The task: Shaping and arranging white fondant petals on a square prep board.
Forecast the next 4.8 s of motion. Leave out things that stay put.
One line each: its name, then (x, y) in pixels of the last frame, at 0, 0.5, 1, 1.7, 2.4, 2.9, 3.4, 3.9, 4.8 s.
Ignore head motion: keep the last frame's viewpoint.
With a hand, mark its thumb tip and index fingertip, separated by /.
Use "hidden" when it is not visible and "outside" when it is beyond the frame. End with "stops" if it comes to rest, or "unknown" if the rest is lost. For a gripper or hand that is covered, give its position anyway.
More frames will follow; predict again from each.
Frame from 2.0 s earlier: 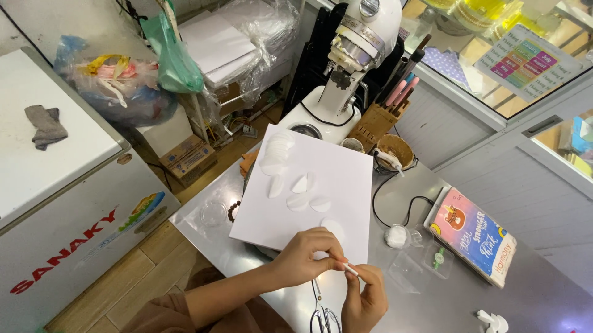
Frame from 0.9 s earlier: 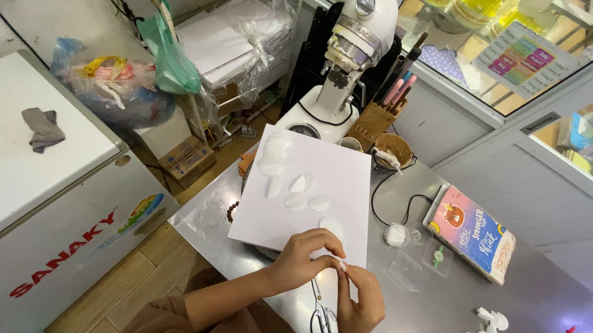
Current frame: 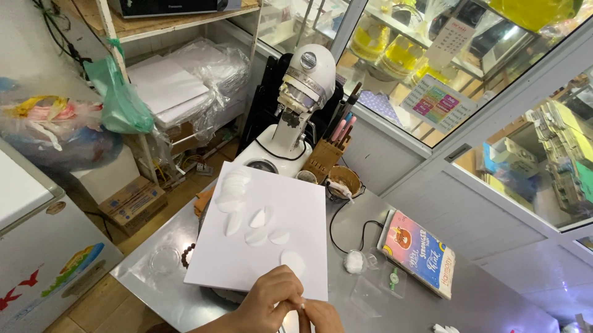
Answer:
white fondant petal: (302, 303) (305, 306) (307, 305) (310, 306) (310, 304) (312, 297) (286, 294) (235, 201) (233, 207)
left hand: (296, 302)/(293, 303) (297, 297)/(298, 301) (299, 296)/(299, 300) (297, 294)/(298, 295) (298, 295)/(302, 293) (297, 292)/(293, 286) (282, 302)/(298, 277) (240, 219)/(253, 192) (299, 286)/(301, 243)
right hand: (298, 307)/(300, 303) (301, 305)/(303, 303) (303, 304)/(306, 301) (313, 307)/(315, 301) (313, 308)/(316, 303) (318, 307)/(322, 303) (299, 305)/(302, 293) (305, 305)/(306, 296) (315, 310)/(315, 303)

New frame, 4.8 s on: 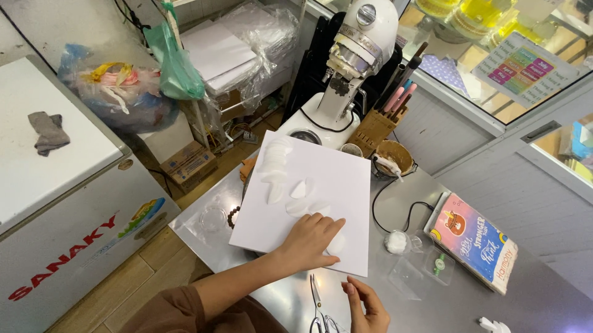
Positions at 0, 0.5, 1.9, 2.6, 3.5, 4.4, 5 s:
white fondant disc: (336, 242) (336, 241) (348, 283) (346, 274) (347, 280) (343, 284) (339, 273)
left hand: (335, 263)/(340, 220) (334, 256)/(339, 221) (336, 306)/(337, 286) (338, 274)/(339, 267) (337, 280)/(338, 271) (336, 281)/(332, 271) (340, 273)/(336, 272)
right hand: (349, 288)/(350, 280) (346, 288)/(346, 281) (340, 293)/(345, 285) (345, 282)/(350, 271) (346, 286)/(346, 279) (337, 287)/(340, 287) (334, 276)/(340, 276)

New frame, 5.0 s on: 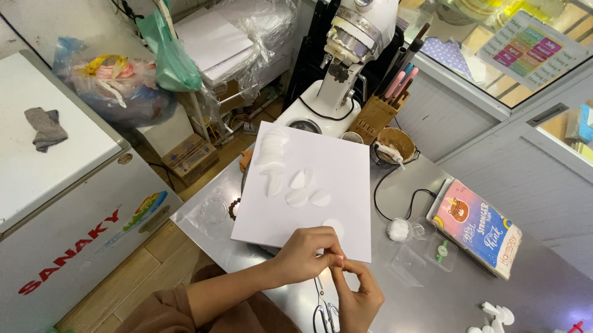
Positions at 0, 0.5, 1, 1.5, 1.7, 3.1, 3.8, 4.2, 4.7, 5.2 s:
white fondant disc: (339, 262) (336, 265) (339, 267) (346, 265) (342, 262) (344, 267) (346, 272) (350, 272) stops
right hand: (335, 265)/(341, 264) (336, 267)/(343, 268) (345, 276)/(347, 271) (342, 272)/(349, 263) (344, 265)/(348, 263) (344, 268)/(349, 268) (345, 271)/(350, 268) (350, 271)/(353, 267) stops

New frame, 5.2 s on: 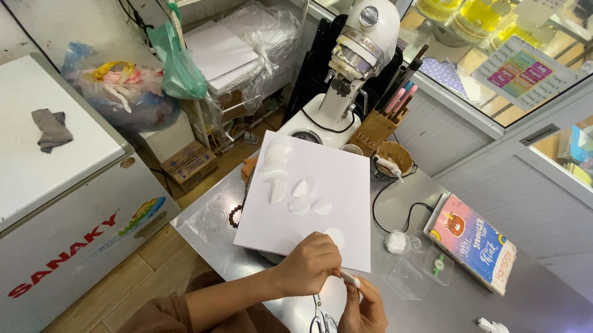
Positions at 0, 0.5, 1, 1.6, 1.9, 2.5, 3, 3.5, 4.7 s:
white fondant disc: (351, 278) (347, 279) (350, 283) (346, 285) (348, 285) (343, 284) (345, 281) (343, 281) (336, 279)
left hand: (337, 269)/(329, 273) (335, 268)/(335, 268) (339, 273)/(341, 272) (337, 274)/(338, 275) (334, 272)/(339, 275) (342, 281)/(338, 278) (340, 279)/(339, 277) (335, 270)/(335, 271) (325, 298)/(347, 263)
right hand: (350, 285)/(354, 281) (346, 283)/(347, 280) (348, 286)/(351, 283) (344, 288)/(347, 284) (346, 288)/(347, 284) (341, 283)/(345, 281) (340, 282)/(343, 278) (340, 281)/(343, 276) (341, 282)/(335, 279)

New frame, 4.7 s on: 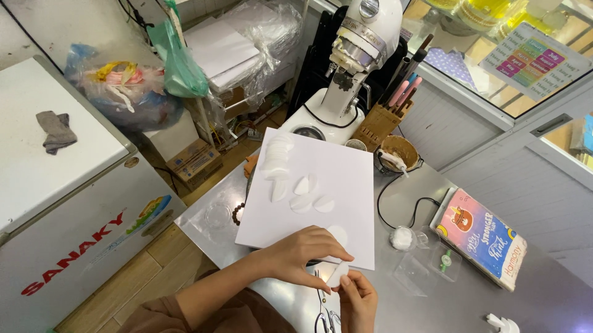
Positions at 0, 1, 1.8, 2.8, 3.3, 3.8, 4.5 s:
white fondant disc: (338, 275) (293, 218) stops
white fondant disc: (336, 235) (336, 235) (337, 260) (338, 266) (352, 291) (353, 289) (358, 278)
left hand: (328, 294)/(349, 259) (320, 255)/(332, 228) (338, 271)/(330, 255) (331, 277)/(343, 254) (343, 304)/(341, 283) (342, 310)/(339, 288) (348, 276)/(346, 270)
right hand: (345, 278)/(340, 274) (348, 270)/(350, 259) (357, 271)/(337, 271) (343, 271)/(340, 276) (365, 297)/(349, 275) (348, 296)/(350, 286) (353, 287)/(355, 281)

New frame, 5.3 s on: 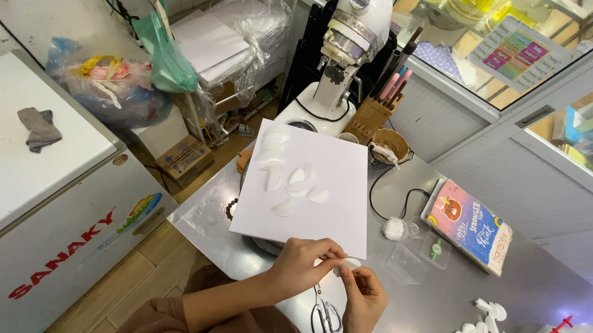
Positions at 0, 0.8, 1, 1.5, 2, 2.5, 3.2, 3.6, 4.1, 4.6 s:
white fondant disc: (348, 264) (335, 263) (338, 266) (345, 271) (347, 273) (344, 271) (339, 270) stops
left hand: (338, 260)/(339, 253) (337, 265)/(326, 261) (339, 261)/(331, 260) (341, 264)/(328, 261) (341, 268)/(330, 265) (335, 261)/(334, 262) (325, 257)/(331, 261) (329, 264)/(332, 266) stops
right hand: (344, 269)/(347, 268) (333, 271)/(337, 269) (337, 272)/(339, 270) (345, 275)/(346, 269) (346, 273)/(348, 270) (345, 273)/(348, 270) (339, 272)/(345, 269) (335, 272)/(341, 270) stops

